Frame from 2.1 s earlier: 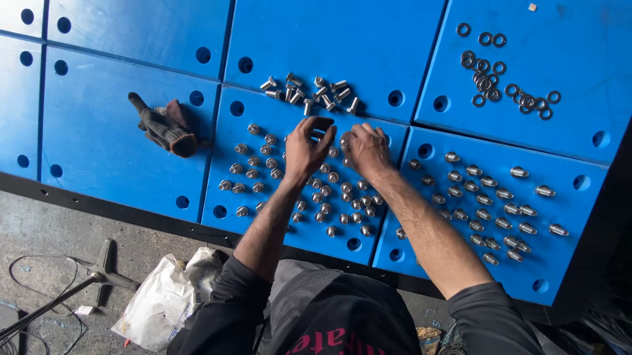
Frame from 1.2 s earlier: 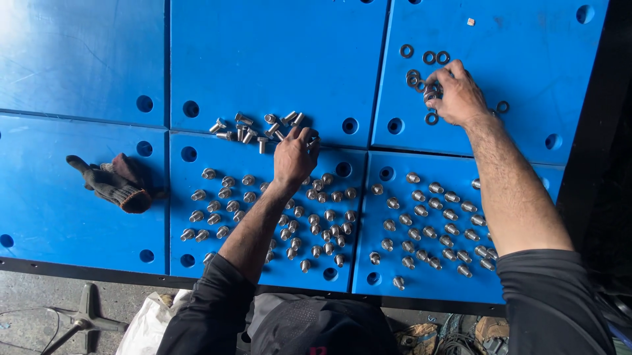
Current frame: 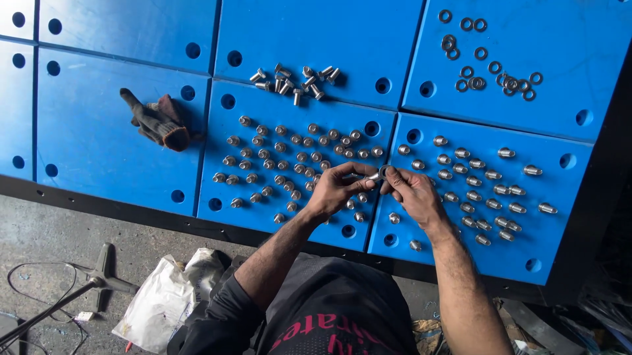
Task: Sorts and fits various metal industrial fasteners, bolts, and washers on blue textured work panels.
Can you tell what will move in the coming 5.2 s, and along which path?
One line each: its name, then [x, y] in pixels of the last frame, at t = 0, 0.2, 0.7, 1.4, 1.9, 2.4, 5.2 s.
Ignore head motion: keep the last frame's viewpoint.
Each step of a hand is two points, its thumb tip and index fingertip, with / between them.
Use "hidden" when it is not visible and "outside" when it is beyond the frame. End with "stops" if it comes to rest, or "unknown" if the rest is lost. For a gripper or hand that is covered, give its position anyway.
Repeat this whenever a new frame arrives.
steel bolt: [373, 177] [369, 185] [356, 158] hidden hidden hidden hidden
steel bolt: [308, 72] [308, 72] [308, 72] [326, 94] [340, 110] [366, 189] hidden
bunch of steel washers: [385, 173] [376, 188] [384, 193] [386, 194] [380, 189] [373, 191] [377, 210]
left hand: [371, 184]/[373, 172] [368, 194]/[371, 179] [360, 171]/[361, 156] [325, 84]/[317, 70] [338, 106]/[334, 108] [369, 204]/[368, 187] [373, 201]/[373, 197]
right hand: [389, 171]/[383, 192] [384, 179]/[382, 204] [388, 183]/[383, 199] [389, 189]/[384, 202] [385, 188]/[379, 200] [375, 189]/[377, 204] [389, 215]/[390, 220]

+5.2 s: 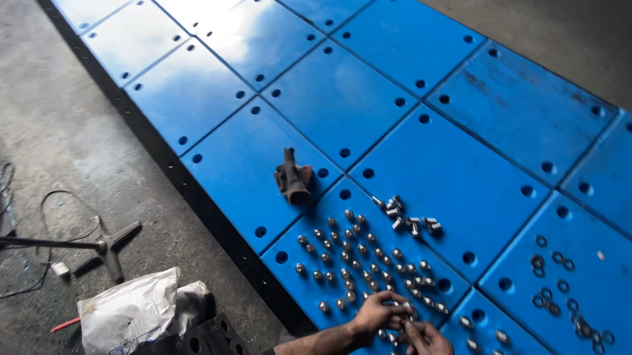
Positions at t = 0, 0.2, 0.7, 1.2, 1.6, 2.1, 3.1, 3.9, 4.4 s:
steel bolt: [378, 202] [378, 202] [378, 202] [378, 202] [378, 202] [378, 202] [452, 248] [467, 288] [485, 260]
bunch of steel washers: [409, 318] [411, 314] [426, 302] [425, 291] [427, 296] [439, 306] [429, 300] hidden hidden
left hand: [408, 308]/[408, 304] [407, 299]/[408, 295] [413, 287]/[414, 286] [414, 275]/[417, 283] [421, 294]/[425, 283] [393, 199]/[394, 193] [417, 247]/[418, 243] [417, 282]/[416, 289] [419, 209]/[416, 213]
right hand: [407, 331]/[405, 335] [409, 315]/[407, 324] [423, 299]/[428, 305] [418, 297]/[430, 288] [430, 300]/[428, 297] [440, 306]/[430, 302] [431, 299]/[423, 301] [424, 298]/[434, 295] [450, 273]/[460, 279]

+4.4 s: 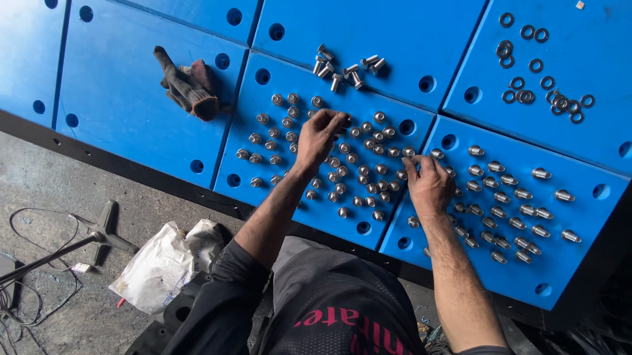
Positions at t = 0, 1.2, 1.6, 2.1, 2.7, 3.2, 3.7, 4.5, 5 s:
steel bolt: hidden [383, 181] [380, 186] [417, 145] [423, 118] stops
steel bolt: hidden hidden hidden hidden hidden [317, 51] [353, 120] [378, 148] [340, 148]
steel washer: hidden [518, 105] [518, 105] [518, 105] [518, 105] [518, 105] [510, 99] [389, 152] [342, 143]
left hand: [344, 116]/[345, 121] [379, 172]/[376, 172] [372, 180]/[374, 183] [367, 162]/[368, 165] [329, 75]/[327, 45] [328, 57]/[319, 47] [348, 113]/[349, 114] [377, 143]/[381, 155] [332, 136]/[350, 146]
right hand: [403, 162]/[415, 162] [390, 183]/[394, 183] [380, 194]/[391, 186] [410, 148]/[415, 143] [454, 119]/[466, 110] [490, 103]/[525, 96] [498, 101]/[519, 96] [392, 152]/[394, 152] [339, 150]/[343, 140]

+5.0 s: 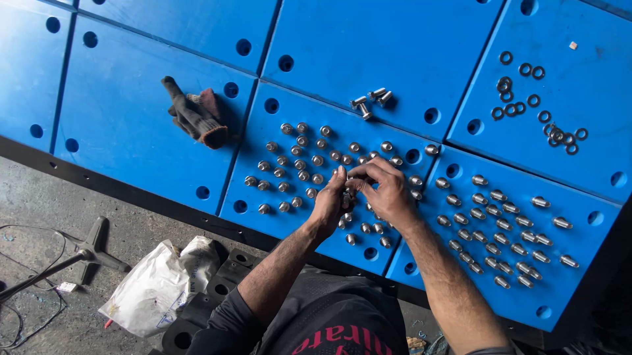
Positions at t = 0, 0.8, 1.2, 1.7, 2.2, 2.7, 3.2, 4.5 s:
steel bolt: [348, 181] [313, 166] [309, 170] [318, 175] [328, 180] [334, 177] [356, 184] hidden
steel washers: [505, 85] [505, 85] [505, 85] [504, 85] [502, 97] [506, 92] [360, 171] [372, 167]
left hand: [339, 168]/[356, 176] [305, 170]/[316, 171] [305, 172]/[308, 180] [324, 175]/[324, 182] [336, 176]/[334, 185] [341, 179]/[339, 186] [355, 188]/[354, 177] [348, 76]/[347, 67]
right hand: [347, 185]/[351, 175] [352, 120]/[359, 114] [455, 99]/[463, 100] [501, 94]/[518, 89] [497, 100]/[513, 93] [499, 92]/[502, 91] [364, 170]/[364, 167] [371, 175]/[369, 173]

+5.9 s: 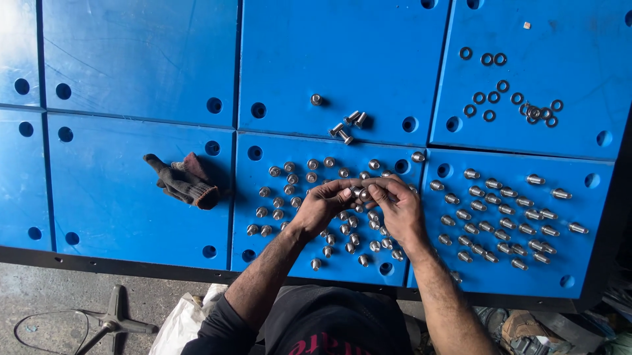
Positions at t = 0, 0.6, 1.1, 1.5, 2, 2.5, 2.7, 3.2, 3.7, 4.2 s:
steel bolt with cap nut: [361, 193] [349, 164] [334, 119] [345, 74] [361, 70] [389, 39] [396, 26] stops
steel bolt: [337, 129] [337, 129] [337, 129] [337, 129] [337, 129] [339, 122] [337, 127] [358, 137] [365, 158] [365, 145]
steel washer: [501, 59] [501, 59] [501, 59] [501, 59] [501, 59] [501, 59] [501, 59] [513, 62] [499, 76] [393, 130]
left hand: [347, 190]/[359, 184] [341, 175]/[353, 168] [334, 154]/[348, 152] [334, 144]/[340, 131] [336, 143]/[339, 131] [340, 129]/[335, 118] [339, 136]/[333, 123] [356, 145]/[349, 143] [365, 165]/[360, 162] [365, 153]/[362, 148]
right hand: [367, 191]/[363, 185] [353, 180]/[357, 166] [343, 158]/[344, 141] [336, 146]/[343, 126] [342, 154]/[339, 128] [362, 95]/[370, 91] [400, 68]/[406, 69] [508, 65]/[518, 64] [494, 80]/[504, 72] [397, 127]/[396, 127]

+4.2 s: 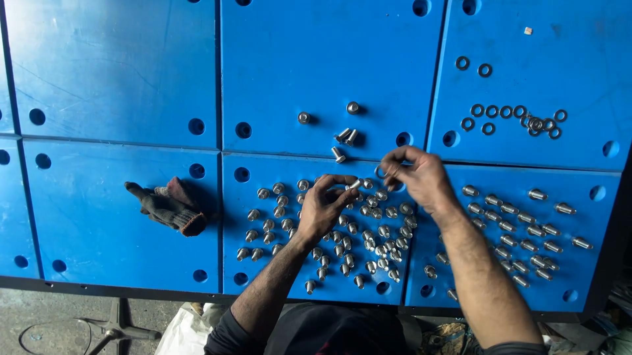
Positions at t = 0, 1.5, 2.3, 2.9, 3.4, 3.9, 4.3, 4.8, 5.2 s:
steel bolt: [353, 185] [354, 108] stops
steel bolt: [343, 135] [341, 134] [356, 169] [355, 171] [373, 118] stops
steel bolt: [352, 137] [352, 137] [352, 137] [352, 137] [356, 146] [344, 153] [347, 218] [363, 269] [368, 281]
steel bolt: [338, 155] [338, 155] [338, 155] [338, 155] [338, 165] [339, 177] hidden hidden hidden
steel washer: [462, 63] hidden [363, 156] [352, 172] hidden hidden hidden hidden hidden
steel washer: [478, 110] [478, 110] [478, 110] [478, 110] [478, 110] [483, 121] [481, 133] [481, 135] [487, 161]
steel washer: [468, 123] [468, 123] [468, 123] [468, 123] [468, 123] [468, 123] [468, 123] [468, 132] [474, 150]
left hand: [353, 191]/[351, 182] [339, 141]/[332, 130] [353, 178]/[352, 171] [350, 178]/[349, 166] [354, 161]/[352, 141] [344, 166]/[343, 152] [344, 229]/[352, 224] [361, 281]/[373, 282] [372, 300]/[374, 281]
right hand: [387, 162]/[386, 160] [439, 70]/[452, 61] [370, 159]/[374, 154] [360, 173]/[365, 163] [391, 106]/[402, 102] [480, 117]/[489, 114] [470, 120]/[479, 113] [453, 118]/[462, 114] [454, 126]/[458, 127]

